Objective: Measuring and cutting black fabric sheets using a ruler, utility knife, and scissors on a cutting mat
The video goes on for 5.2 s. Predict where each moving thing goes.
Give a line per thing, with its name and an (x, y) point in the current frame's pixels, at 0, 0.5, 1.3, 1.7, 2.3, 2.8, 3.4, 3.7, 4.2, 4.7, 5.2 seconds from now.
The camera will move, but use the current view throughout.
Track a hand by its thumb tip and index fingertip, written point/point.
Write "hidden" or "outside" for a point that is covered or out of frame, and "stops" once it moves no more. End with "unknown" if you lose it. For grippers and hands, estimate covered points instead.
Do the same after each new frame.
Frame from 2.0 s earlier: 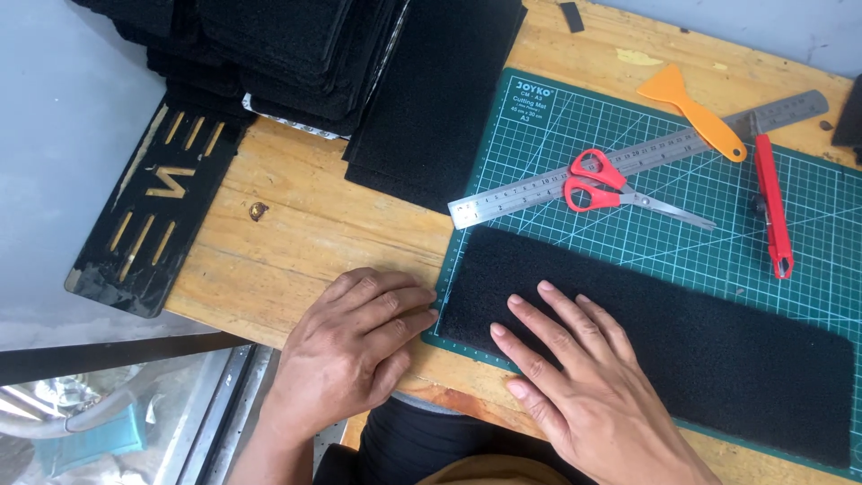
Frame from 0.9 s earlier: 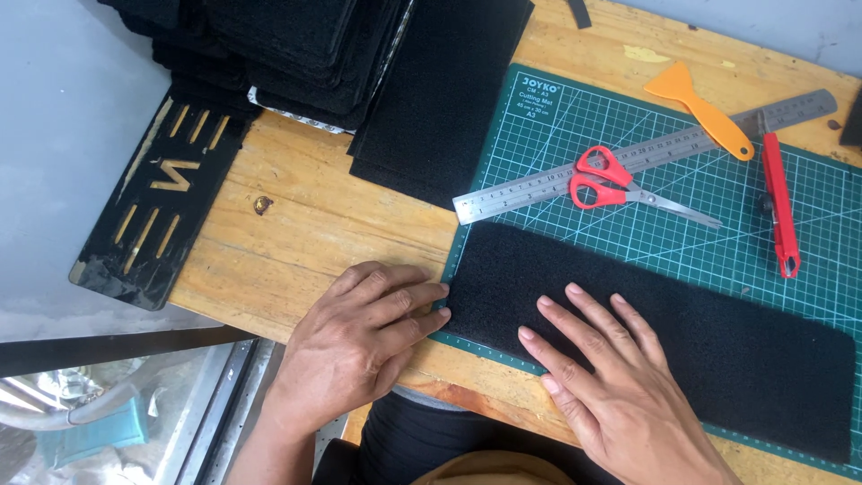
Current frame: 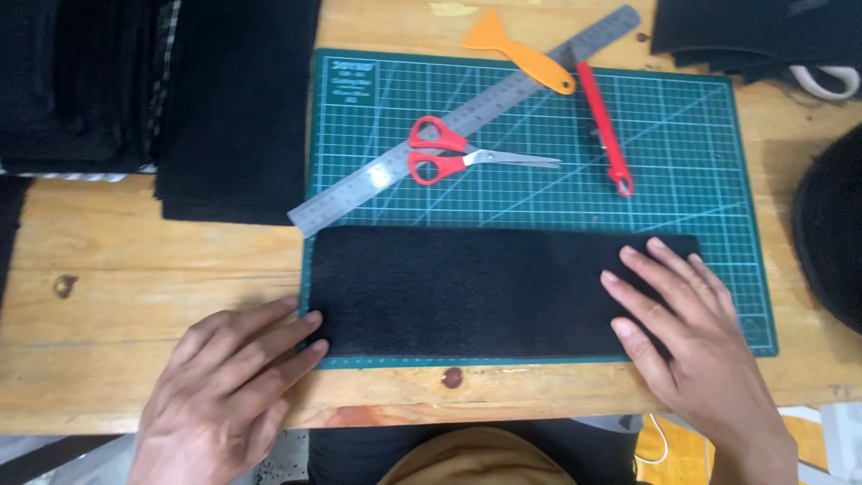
left hand: (294, 391)/(323, 347) (294, 372)/(327, 351) (296, 376)/(333, 350) (296, 372)/(333, 351) (293, 373)/(328, 347) (296, 380)/(322, 347) (290, 387)/(313, 347) (288, 383)/(309, 344) (286, 385)/(306, 341) (274, 386)/(293, 351) (253, 375)/(269, 353)
right hand: (618, 328)/(600, 283) (641, 308)/(636, 271) (645, 307)/(640, 271) (645, 308)/(639, 270) (645, 306)/(638, 270) (646, 305)/(640, 264) (394, 227)/(373, 175) (364, 268)/(340, 205) (343, 314)/(310, 255) (343, 329)/(301, 270) (348, 331)/(304, 271)

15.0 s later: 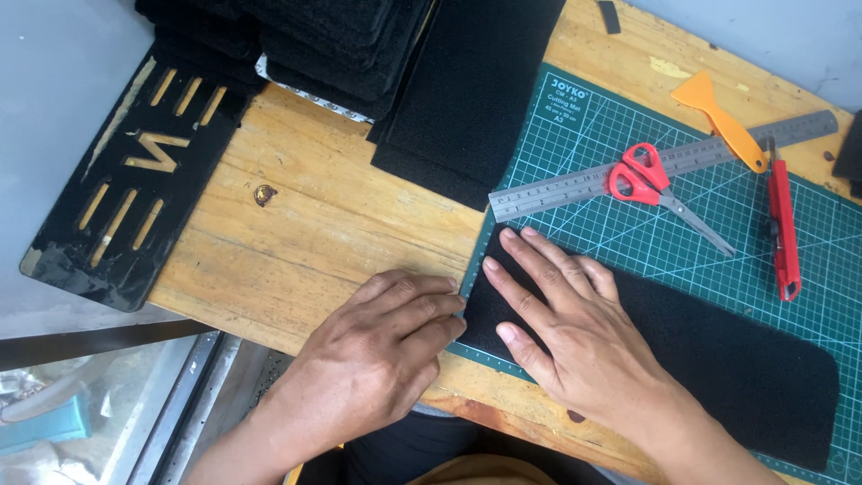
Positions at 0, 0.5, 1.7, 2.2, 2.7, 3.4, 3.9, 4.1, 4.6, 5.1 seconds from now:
left hand: (446, 345)/(466, 323) (520, 334)/(536, 321) (510, 335)/(536, 308) (530, 433)/(535, 302) (520, 430)/(530, 303) (515, 430)/(527, 303) (507, 433)/(524, 303) (503, 432)/(523, 303) (507, 430)/(524, 302) (500, 423)/(522, 301)
right hand: (503, 333)/(483, 265) (502, 337)/(495, 269) (604, 354)/(587, 290) (692, 365)/(705, 310) (715, 368)/(735, 314) (719, 368)/(738, 313) (720, 367)/(739, 314) (723, 368)/(742, 315) (734, 366)/(783, 312) (791, 343)/(796, 333)

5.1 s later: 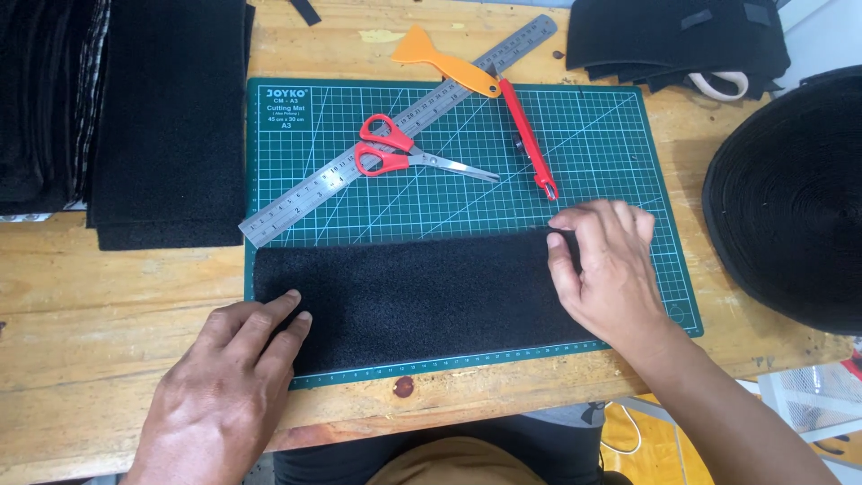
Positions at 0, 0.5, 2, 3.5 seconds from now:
long black fabric sheet: (450, 302) (451, 302) (440, 303) (429, 300)
left hand: (336, 432)/(302, 312) (304, 389)/(303, 312) (255, 373)/(292, 341) (241, 399)/(274, 357)
right hand: (555, 237)/(555, 227) (561, 247)/(540, 240) (539, 291)/(544, 246) (539, 290)/(544, 246)

